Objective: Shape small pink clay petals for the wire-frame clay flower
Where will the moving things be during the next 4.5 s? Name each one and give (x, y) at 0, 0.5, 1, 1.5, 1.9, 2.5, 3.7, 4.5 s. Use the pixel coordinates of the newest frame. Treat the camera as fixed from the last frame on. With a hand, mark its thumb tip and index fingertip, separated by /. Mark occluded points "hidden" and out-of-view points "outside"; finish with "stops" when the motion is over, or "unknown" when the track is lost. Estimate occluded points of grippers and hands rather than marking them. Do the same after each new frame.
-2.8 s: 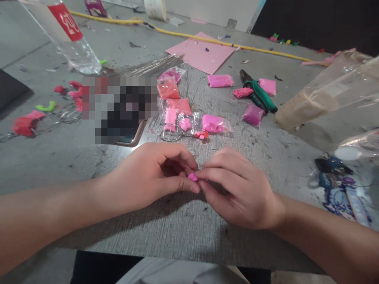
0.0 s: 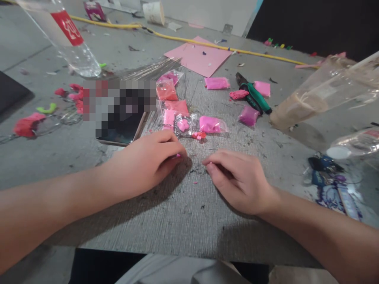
pink clay lump: (178, 156) (195, 167) (192, 170) (192, 168) hidden hidden (183, 148) (183, 148)
small pink clay petal: hidden hidden hidden hidden hidden hidden (198, 190) (220, 163)
left hand: (179, 159)/(184, 161) (193, 168)/(201, 167) (195, 173)/(199, 172) (195, 171)/(199, 167) (179, 161)/(191, 160) (188, 160)/(191, 160) (195, 185)/(196, 194) (194, 185)/(198, 186)
right hand: (210, 168)/(205, 173) (197, 172)/(199, 173) (198, 177)/(196, 173) (212, 165)/(214, 173) (202, 169)/(198, 168) (198, 176)/(205, 178) (196, 194)/(200, 183) (218, 165)/(219, 165)

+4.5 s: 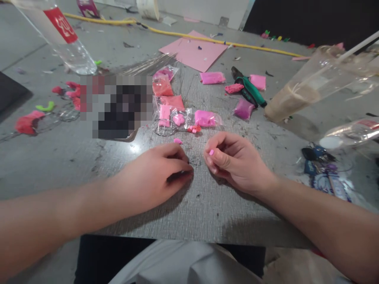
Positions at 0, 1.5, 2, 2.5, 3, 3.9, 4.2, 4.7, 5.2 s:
small pink clay petal: hidden hidden hidden (196, 163) (202, 176) (199, 178) stops
small pink clay petal: (211, 152) (210, 156) (208, 160) (207, 166) (204, 176) (200, 178) hidden hidden hidden
left hand: (189, 175)/(194, 177) (181, 179)/(195, 188) (180, 184)/(192, 190) (193, 162)/(195, 167) (202, 173)/(204, 181) (196, 177)/(207, 174) (195, 183)/(205, 179) (193, 184)/(200, 180) (193, 178)/(200, 179)
right hand: (208, 154)/(211, 155) (207, 160)/(213, 158) (207, 163)/(209, 162) (204, 169)/(208, 170) (199, 179)/(204, 181) stops

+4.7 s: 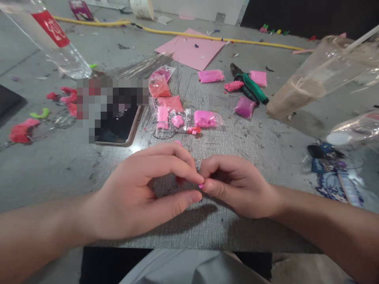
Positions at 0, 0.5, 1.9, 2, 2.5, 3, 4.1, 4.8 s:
pink clay lump: (177, 144) (177, 144) (177, 144) (177, 144) (177, 144) (177, 144) (177, 144) (180, 152)
small pink clay petal: (201, 186) (199, 184) (198, 177) (199, 177) (198, 176) (197, 181) hidden (188, 174)
left hand: (195, 190)/(202, 187) (194, 184)/(202, 185) (191, 176)/(200, 186) (192, 177)/(199, 186) (194, 182)/(200, 181) (195, 181)/(198, 184) (179, 165)/(186, 168) (180, 155)/(178, 155)
right hand: (199, 189)/(205, 190) (199, 187)/(205, 190) (196, 179)/(203, 182) (193, 180)/(203, 181) (196, 177)/(201, 180) (200, 170)/(208, 175) (204, 165)/(212, 175) (211, 156)/(212, 164)

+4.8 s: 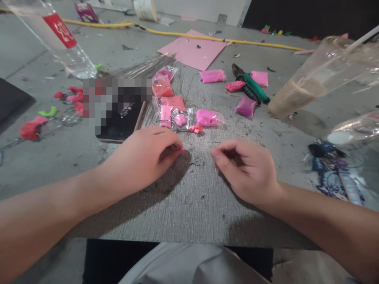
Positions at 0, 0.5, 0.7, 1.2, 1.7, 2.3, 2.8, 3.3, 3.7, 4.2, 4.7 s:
pink clay lump: (182, 148) (195, 166) (195, 167) (192, 166) (189, 155) (187, 152) stops
small pink clay petal: hidden hidden hidden hidden hidden hidden hidden hidden (198, 187) (208, 167) (213, 167)
left hand: (182, 152)/(180, 153) (197, 168)/(197, 164) (198, 168)/(197, 165) (198, 169)/(198, 165) (193, 158)/(196, 154) (189, 156)/(191, 158) (205, 183)/(204, 193) (201, 178)/(200, 188) (192, 182)/(191, 190) (189, 171)/(188, 174) (190, 173)/(191, 172)
right hand: (213, 153)/(214, 161) (204, 171)/(201, 170) (204, 171)/(202, 174) (215, 160)/(219, 175) (200, 167)/(209, 171) (201, 170)/(200, 170) (201, 198)/(197, 194) (203, 185)/(197, 183) (197, 192)/(195, 179) (205, 166)/(207, 166) (215, 141)/(216, 158)

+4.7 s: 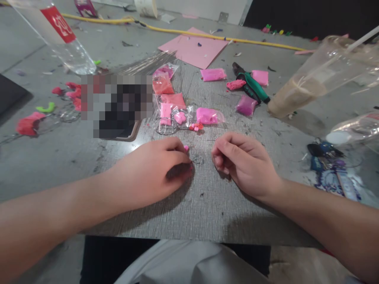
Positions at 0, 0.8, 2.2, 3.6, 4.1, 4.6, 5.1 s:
small pink clay petal: hidden (200, 161) (210, 192) (213, 192) (213, 195) (212, 189) (210, 184)
small pink clay petal: (213, 164) (223, 163) (212, 196) (213, 194) hidden hidden hidden
left hand: (190, 171)/(191, 170) (198, 164)/(199, 163) (210, 191)/(211, 195) (206, 192)/(214, 195) (209, 194)/(217, 199) (207, 193)/(214, 192) (208, 189)/(212, 189)
right hand: (215, 139)/(216, 156) (222, 167)/(211, 188) (211, 205)/(209, 213) (212, 203)/(227, 207) (213, 206)/(226, 203) (211, 197)/(220, 198) (209, 191)/(219, 199)

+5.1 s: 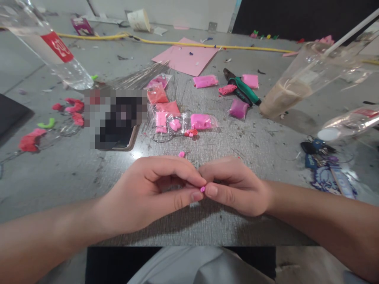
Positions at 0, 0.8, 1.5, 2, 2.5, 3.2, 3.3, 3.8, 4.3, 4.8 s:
pink clay lump: (181, 155) (181, 155) (181, 155) (181, 155) (183, 154) (193, 165) (193, 166) (191, 169) hidden hidden
small pink clay petal: (203, 189) (200, 186) (193, 178) (192, 187) (189, 185) stops
left hand: (202, 194)/(206, 194) (199, 187)/(206, 187) (191, 178)/(193, 181) (182, 182)/(193, 189) (183, 168)/(184, 169) (189, 166)/(195, 167) (189, 169)/(194, 169) (196, 171)/(196, 175) (185, 165)/(189, 166) (191, 167)/(195, 171)
right hand: (203, 196)/(214, 203) (198, 194)/(205, 198) (205, 165)/(209, 186) (205, 152)/(202, 152) (207, 152)/(199, 151) (198, 166)/(195, 168) (198, 168)/(195, 170) (204, 166)/(206, 173) (197, 166)/(198, 166) (199, 178)/(193, 178)

